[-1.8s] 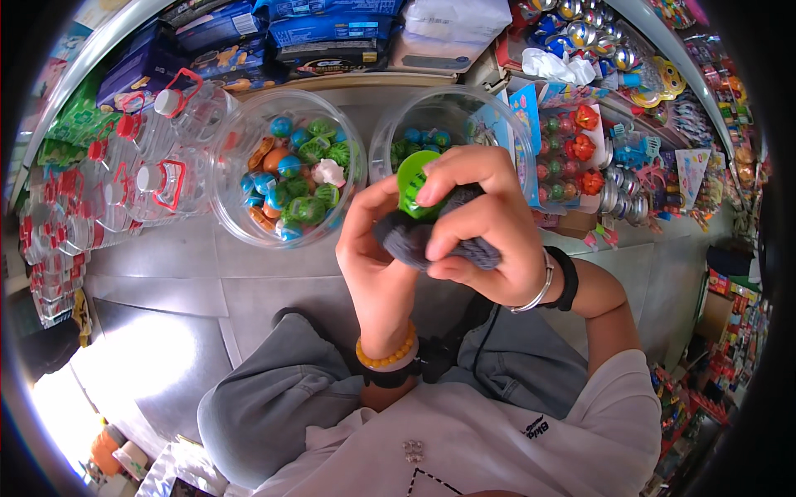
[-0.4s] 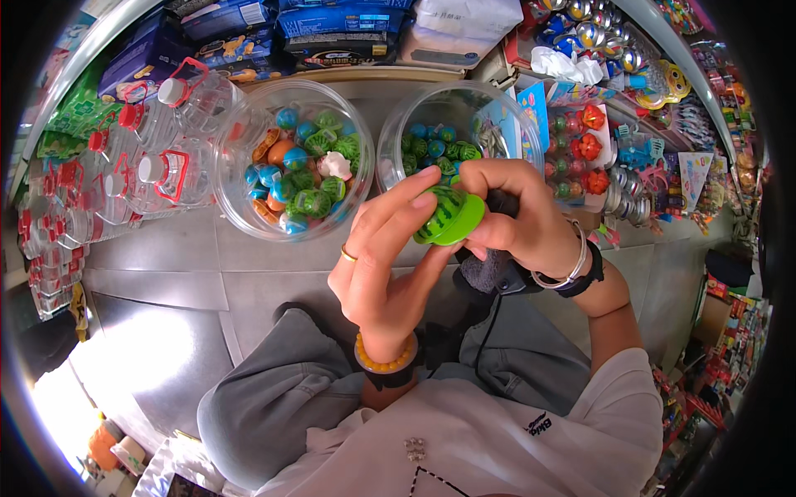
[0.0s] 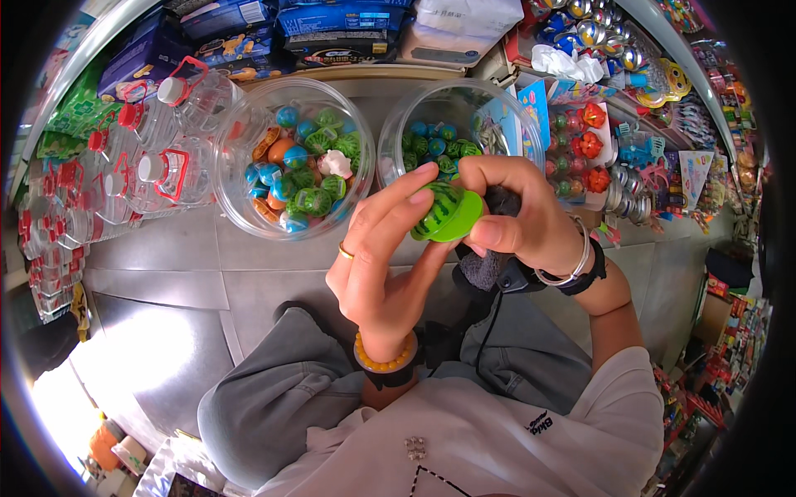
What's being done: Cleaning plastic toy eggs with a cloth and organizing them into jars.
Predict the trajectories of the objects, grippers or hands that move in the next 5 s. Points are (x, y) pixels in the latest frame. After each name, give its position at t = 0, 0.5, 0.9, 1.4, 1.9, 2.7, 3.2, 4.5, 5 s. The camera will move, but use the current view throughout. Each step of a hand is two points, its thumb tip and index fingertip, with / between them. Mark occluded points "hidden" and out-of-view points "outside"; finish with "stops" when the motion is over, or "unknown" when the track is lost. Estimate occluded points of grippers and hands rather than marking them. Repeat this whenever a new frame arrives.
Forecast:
gray and pink cloth: (490, 252) (490, 233) (472, 232) (482, 194) (390, 209) hidden hidden (495, 155) (592, 237)
green watermelon toy egg: (445, 214) (429, 193) (418, 185) (388, 174) (339, 178) (263, 187) hidden hidden hidden
green watermelon toy egg: hidden hidden hidden hidden hidden hidden hidden (461, 147) (545, 241)
left hand: (458, 221)/(419, 188) (426, 205)/(418, 174) (427, 195)/(404, 162) (397, 185)/(372, 154) (415, 209)/(404, 176) (277, 191)/(249, 165) (230, 225)/(191, 205) (351, 194)/(322, 155) (539, 261)/(489, 239)
right hand: (463, 231)/(488, 220) (456, 187)/(458, 212) (443, 180)/(448, 195) (507, 106)/(488, 137) (401, 175)/(367, 151) (463, 155)/(457, 147) (423, 156)/(423, 149) (486, 179)/(464, 129) (557, 267)/(549, 202)

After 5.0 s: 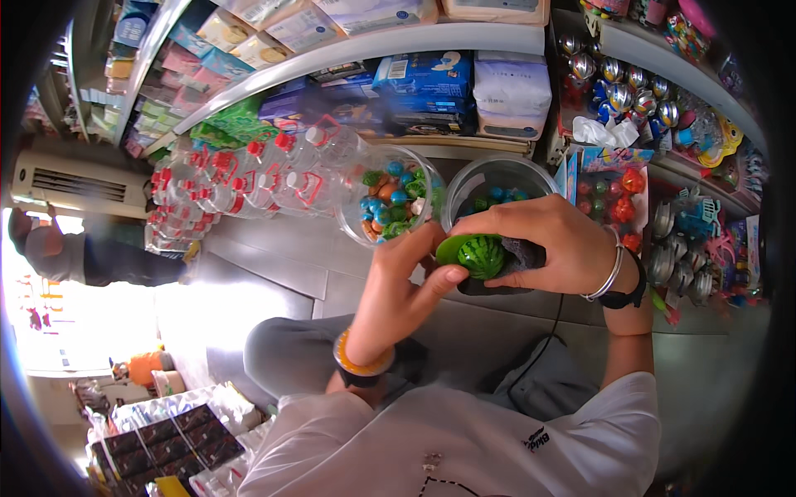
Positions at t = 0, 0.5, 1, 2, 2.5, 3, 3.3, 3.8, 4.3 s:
gray and pink cloth: (516, 258) (534, 143) (373, 229) (515, 153) (524, 213) (518, 217) (515, 220) (508, 224) (498, 248)
green watermelon toy egg: (478, 255) (413, 215) hidden hidden hidden hidden hidden hidden hidden
green watermelon toy egg: hidden hidden hidden hidden hidden hidden hidden (490, 226) (476, 235)
left hand: (470, 266)/(448, 250) (385, 204)/(398, 228) (385, 238)/(398, 227) (366, 220)/(384, 237) (519, 291)/(527, 315) (488, 263)/(502, 256) (457, 262)/(462, 238) (446, 226)/(436, 196) (475, 253)/(473, 211)
right hand: (493, 278)/(460, 224) (546, 121)/(541, 101) (370, 224)/(365, 181) (510, 112)/(503, 108) (507, 202)/(503, 182) (509, 223)/(513, 215) (503, 233)/(513, 230) (499, 247)/(504, 222) (489, 256)/(491, 217)

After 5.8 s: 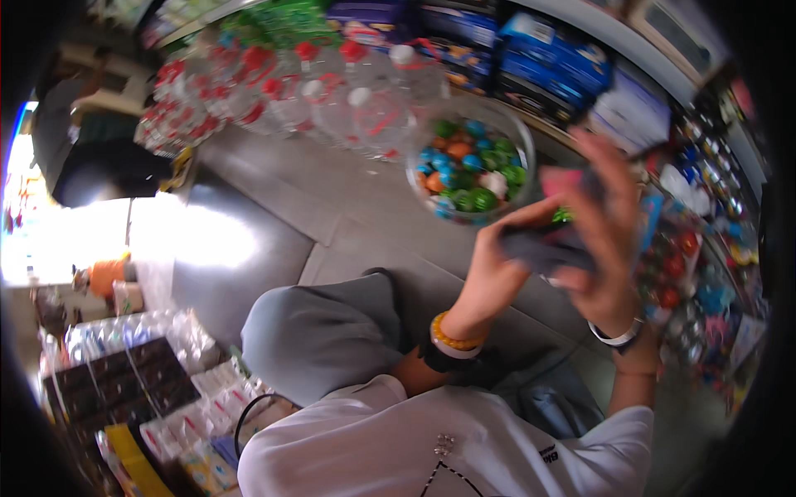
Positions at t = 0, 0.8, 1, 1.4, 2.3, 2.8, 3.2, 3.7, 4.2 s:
gray and pink cloth: (553, 239) (598, 220) (617, 221) (535, 245) (590, 218) (591, 230) (592, 244) (592, 267) (660, 242)
green watermelon toy egg: (561, 216) (551, 223) (538, 216) (545, 226) hidden hidden hidden hidden hidden
left hand: (552, 233)/(554, 194) (550, 239)/(553, 201) (538, 230)/(534, 192) (558, 255)/(540, 204) (466, 183)/(459, 167) (409, 165)/(431, 163) (464, 176)/(480, 185) (552, 244)/(564, 215) (545, 235)/(564, 219)
right hand: (566, 261)/(583, 167) (651, 200)/(636, 164) (681, 200)/(671, 159) (529, 257)/(544, 176) (595, 227)/(597, 217) (569, 220)/(570, 215) (580, 230)/(591, 219) (566, 273)/(580, 223) (678, 245)/(702, 186)

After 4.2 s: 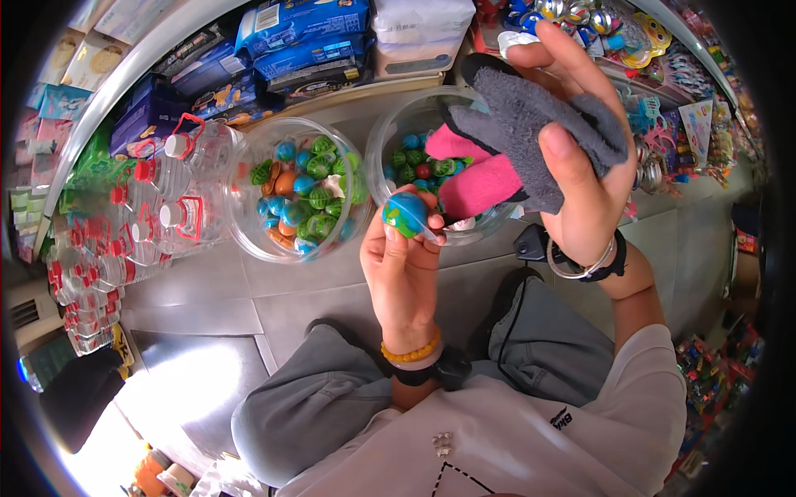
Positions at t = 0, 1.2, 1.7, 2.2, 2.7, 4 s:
gray and pink cloth: (522, 139) (483, 186) (473, 194) (482, 192) (464, 191) (482, 155)
blue globe toy egg: (405, 215) (448, 244) (442, 248) (439, 233) (424, 217) (274, 235)
left hand: (389, 223)/(405, 183) (444, 257)/(404, 218) (421, 266)/(401, 221) (434, 264)/(385, 202) (401, 249)/(360, 178) (292, 241)/(250, 227)
right hand: (550, 128)/(537, 24) (542, 169)/(478, 95) (535, 180)/(474, 111) (580, 190)/(485, 105) (558, 176)/(469, 106) (483, 107)/(431, 102)

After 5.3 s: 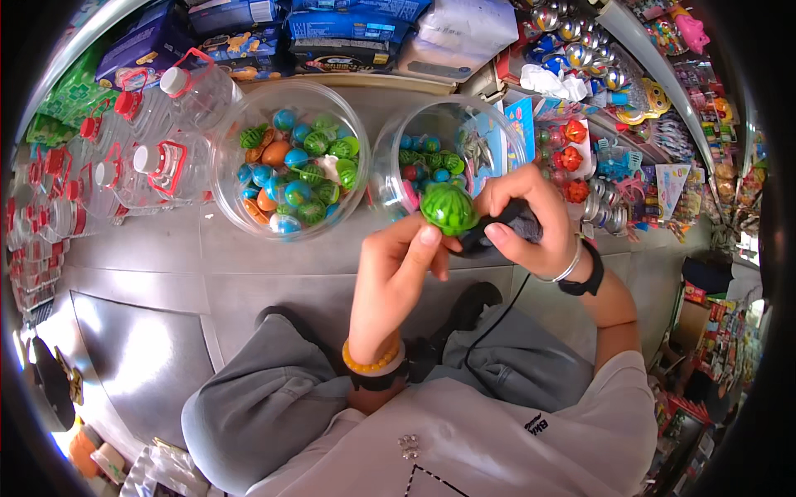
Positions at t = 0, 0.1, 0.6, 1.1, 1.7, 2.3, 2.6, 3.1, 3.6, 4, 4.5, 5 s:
gray and pink cloth: (507, 227) (495, 232) hidden hidden hidden (595, 204) (611, 175) (652, 83) (422, 219) (383, 149) (415, 156) (432, 136)
green watermelon toy egg: (448, 207) (424, 171) hidden hidden hidden hidden hidden hidden hidden hidden hidden hidden
green watermelon toy egg: hidden hidden hidden hidden hidden (528, 202) (491, 154) hidden hidden hidden hidden (441, 166)
left hand: (424, 221)/(439, 238) (454, 221)/(457, 246) (382, 195)/(395, 184) (333, 195)/(313, 158) (330, 198)/(318, 164) (497, 223)/(471, 242) (481, 168)/(464, 203) (321, 167)/(345, 176) (371, 290)/(381, 271) (362, 218)/(369, 209) (397, 199)/(391, 192) (407, 192)/(396, 184)
right hand: (478, 233)/(482, 190) (476, 229)/(479, 218) (475, 177)/(455, 158) (414, 144)/(413, 138) (453, 178)/(446, 170) (549, 249)/(548, 157) (581, 214)/(591, 75) unknown

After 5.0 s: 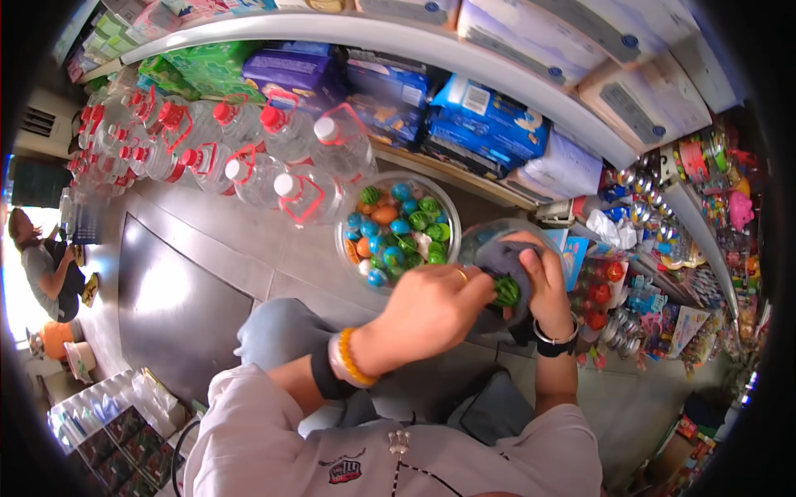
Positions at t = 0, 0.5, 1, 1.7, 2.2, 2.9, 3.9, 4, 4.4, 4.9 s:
gray and pink cloth: (506, 267) (585, 291) (604, 312) hidden hidden (548, 351) (501, 332) (505, 322) (503, 301) (506, 322)
green watermelon toy egg: (504, 291) (420, 260) hidden hidden hidden hidden hidden hidden hidden hidden
left hand: (478, 298)/(474, 294) (406, 266)/(389, 270) (574, 376)/(579, 377) (523, 345)/(545, 339) (478, 285)/(485, 277) (518, 340)/(503, 351) (498, 338)/(513, 324) (503, 332)/(519, 320) (493, 309)/(503, 302) (499, 321)/(507, 319)
right hand: (532, 238)/(505, 246) (601, 274)/(586, 243) (647, 317)/(617, 272) (477, 288)/(475, 277) (492, 290)/(487, 276) (529, 370)/(515, 315) (516, 326)/(510, 315) (526, 310)/(522, 300) (508, 313)/(510, 283) (507, 334)/(510, 318)

